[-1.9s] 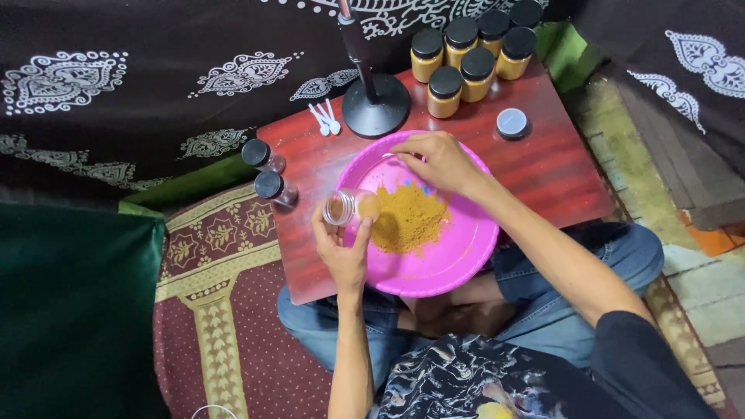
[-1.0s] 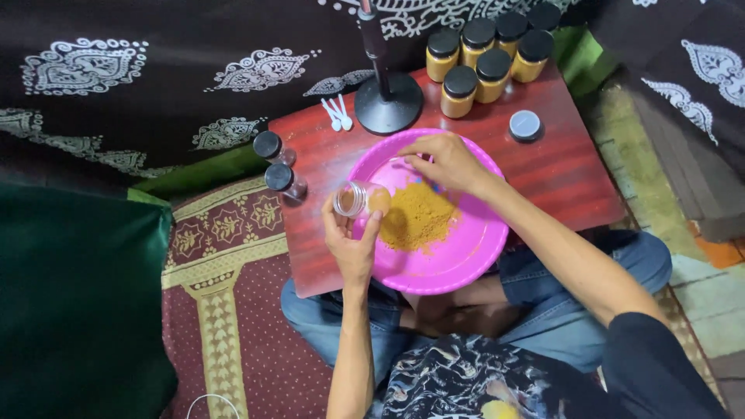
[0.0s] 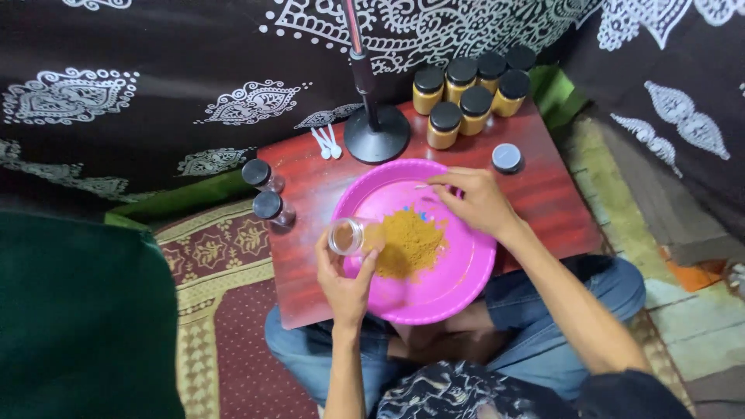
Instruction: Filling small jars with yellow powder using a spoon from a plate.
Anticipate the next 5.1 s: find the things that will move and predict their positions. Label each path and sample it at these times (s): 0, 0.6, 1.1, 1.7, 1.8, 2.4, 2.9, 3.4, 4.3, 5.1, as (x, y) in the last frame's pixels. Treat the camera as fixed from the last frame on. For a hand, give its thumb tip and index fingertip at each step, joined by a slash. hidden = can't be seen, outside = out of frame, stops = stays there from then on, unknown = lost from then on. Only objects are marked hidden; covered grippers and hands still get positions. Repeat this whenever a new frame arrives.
open clear plastic jar: (355, 236) (354, 239) (356, 240) (360, 238) (364, 239) (372, 238) (371, 226) (364, 228) (372, 230) (382, 232)
small white plastic spoon: (426, 186) (459, 211) (426, 222) (435, 218) (439, 218) (409, 211) (440, 209) (442, 207) (429, 218) (426, 206)
left hand: (380, 252)/(334, 225) (377, 254)/(333, 227) (380, 257)/(336, 226) (377, 254)/(345, 224) (379, 255)/(348, 223) (382, 255)/(357, 220) (390, 249)/(356, 208) (385, 245)/(349, 214) (394, 248)/(356, 215) (394, 251)/(369, 215)
right hand: (437, 192)/(428, 187) (468, 207)/(459, 207) (427, 221)/(419, 215) (449, 206)/(441, 208) (455, 203)/(447, 206) (429, 216)/(422, 217) (455, 205)/(444, 205) (453, 202)/(443, 203) (433, 212)/(424, 213) (452, 193)/(442, 196)

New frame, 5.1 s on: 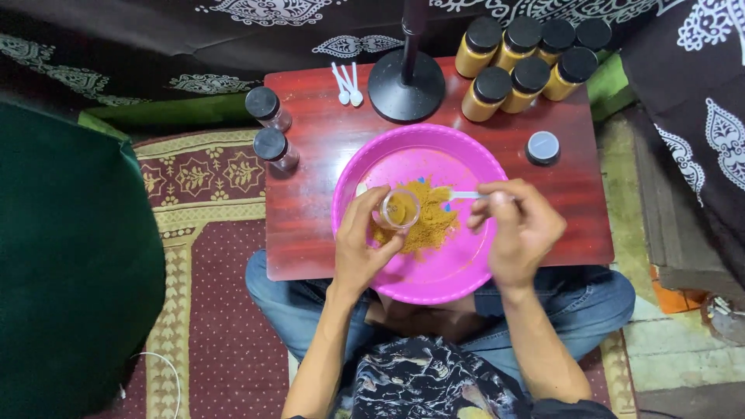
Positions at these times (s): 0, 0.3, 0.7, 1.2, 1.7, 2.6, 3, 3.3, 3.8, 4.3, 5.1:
small white plastic spoon: (460, 194) (471, 193) (476, 206) (462, 210) (471, 208) (473, 197) (469, 201) (472, 195) (461, 200) (418, 212) (480, 208)
left hand: (406, 232)/(389, 188) (406, 233)/(393, 189) (407, 232)/(379, 180) (409, 236)/(396, 189) (408, 236)/(395, 189) (412, 251)/(394, 194) (407, 243)/(394, 190) stops
right hand: (496, 188)/(481, 187) (497, 194)/(485, 193) (498, 199)/(487, 199) (473, 206)/(463, 204) (494, 197)/(483, 197) (499, 193)/(488, 192) (491, 196)/(482, 195) (488, 189)/(477, 189) (482, 191)/(471, 189) (434, 221)/(424, 219) (498, 201)/(486, 201)

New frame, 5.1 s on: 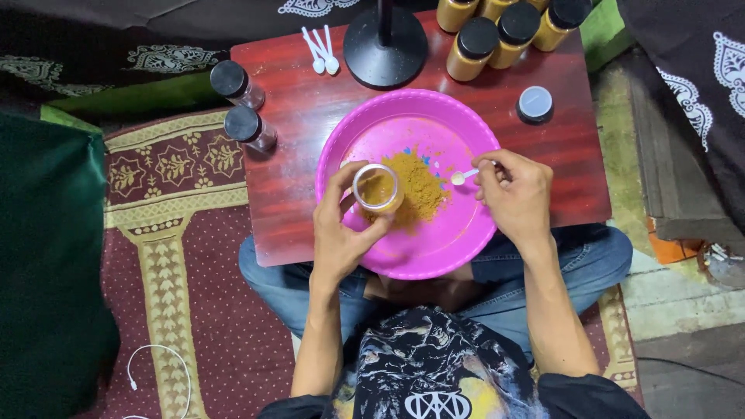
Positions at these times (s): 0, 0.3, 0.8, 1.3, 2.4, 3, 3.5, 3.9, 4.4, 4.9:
open clear plastic jar: (377, 190) (387, 189) (386, 190) (388, 190) (381, 186) (381, 191) (391, 194) (372, 183) (371, 189) (400, 201)
small white plastic spoon: (468, 175) (440, 184) (461, 174) (465, 160) (433, 178) (425, 181) (466, 171) (467, 186) (443, 188) (434, 202)
left hand: (394, 213)/(367, 165) (398, 214)/(377, 167) (395, 213)/(377, 166) (397, 213)/(380, 165) (397, 210)/(371, 163) (394, 214)/(371, 165) (390, 213)/(382, 166) (391, 211)/(354, 159) (393, 214)/(357, 166) (404, 228)/(390, 177)
right hand: (487, 166)/(475, 167) (450, 177)/(440, 177) (492, 160)/(478, 162) (497, 165)/(483, 158) (442, 172)/(433, 171) (449, 175)/(438, 174) (498, 165)/(485, 166) (487, 179)/(475, 177) (454, 180)/(443, 182) (468, 200)/(452, 202)

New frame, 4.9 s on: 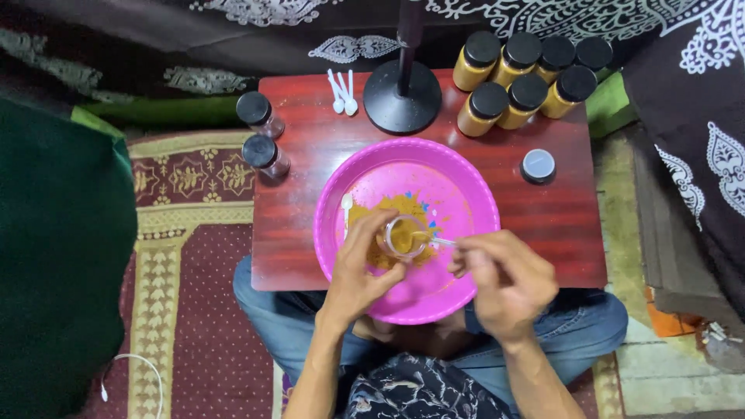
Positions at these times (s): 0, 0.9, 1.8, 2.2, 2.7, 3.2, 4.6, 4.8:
open clear plastic jar: (404, 237) (375, 223) (394, 228) (386, 227) (368, 202) (366, 206) (384, 153) (379, 140)
small white plastic spoon: (436, 241) (466, 225) (451, 226) (465, 209) (457, 203) (461, 205) (443, 200) (425, 188)
left hand: (405, 264)/(398, 213) (394, 248)/(362, 198) (403, 253)/(386, 201) (402, 253)/(377, 201) (385, 229)/(357, 175) (384, 229)/(356, 178) (390, 183)/(376, 127) (389, 172)/(370, 115)
right hand: (468, 243)/(453, 244) (487, 220)/(475, 219) (494, 224)/(477, 220) (499, 209)/(485, 208) (477, 200)/(466, 197) (481, 202)/(470, 199) (464, 187)/(453, 187) (429, 165)/(425, 176)

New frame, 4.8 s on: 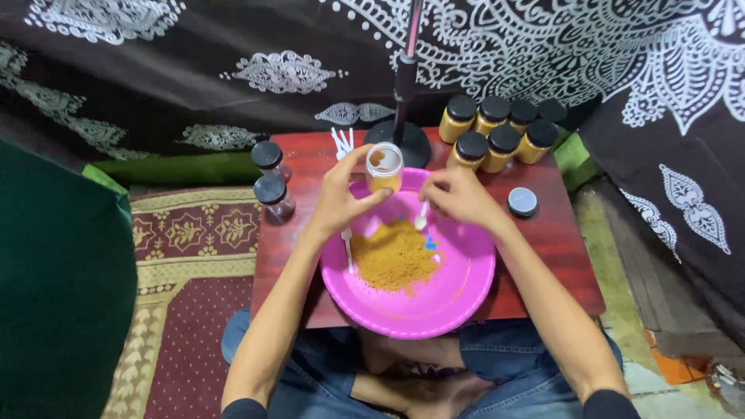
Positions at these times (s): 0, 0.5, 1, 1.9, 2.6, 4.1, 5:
open clear plastic jar: (384, 168) (380, 170) (382, 180) (378, 179) (373, 176) (372, 181) (370, 173)
small white plastic spoon: (424, 212) (407, 208) (418, 205) (433, 162) (404, 206) (425, 151) (416, 189)
left hand: (393, 195)/(376, 147) (388, 196)/(376, 147) (386, 202)/(379, 155) (378, 202)/(374, 155) (375, 199)/(369, 152) (379, 200)/(370, 159) (379, 195)/(364, 150)
right hand: (427, 192)/(423, 202) (412, 193)/(406, 205) (422, 180)/(416, 189) (457, 146)/(445, 155) (413, 184)/(407, 190) (447, 144)/(440, 139) (420, 175)/(412, 180)

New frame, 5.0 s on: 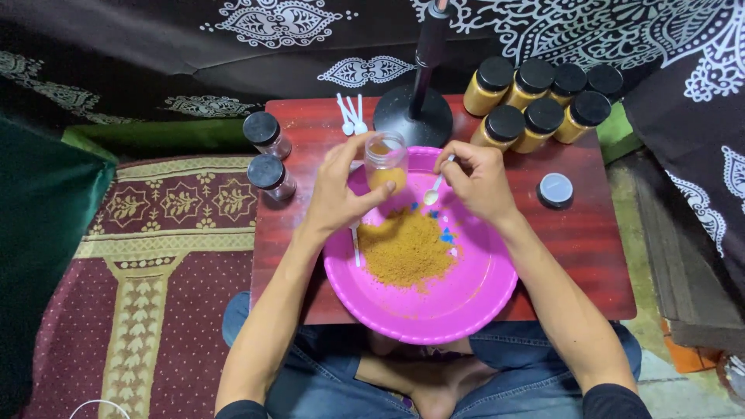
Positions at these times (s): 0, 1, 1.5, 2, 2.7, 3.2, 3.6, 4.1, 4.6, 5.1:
open clear plastic jar: (387, 163) (389, 169) (402, 190) (403, 190) (386, 170) (396, 176) (402, 190) (384, 167) (382, 167) (391, 178)
small white plastic spoon: (438, 183) (429, 202) (440, 167) (462, 161) (412, 208) (437, 193) (416, 167) (433, 176) (407, 211) (426, 197)
left hand: (397, 189)/(381, 136) (396, 196)/(387, 143) (398, 215)/(402, 161) (400, 218)/(401, 163) (395, 192)/(380, 142) (398, 207)/(393, 153) (399, 217)/(403, 161) (392, 193)/(376, 139) (390, 191)/(373, 140) (391, 203)/(387, 151)
right hand: (443, 166)/(434, 172) (435, 181)/(427, 189) (462, 147)/(450, 147) (489, 133)/(473, 141) (426, 193)/(413, 197) (449, 161)/(440, 171) (446, 155)/(436, 154) (453, 154)/(444, 156) (422, 199)/(410, 203) (439, 170)/(434, 176)

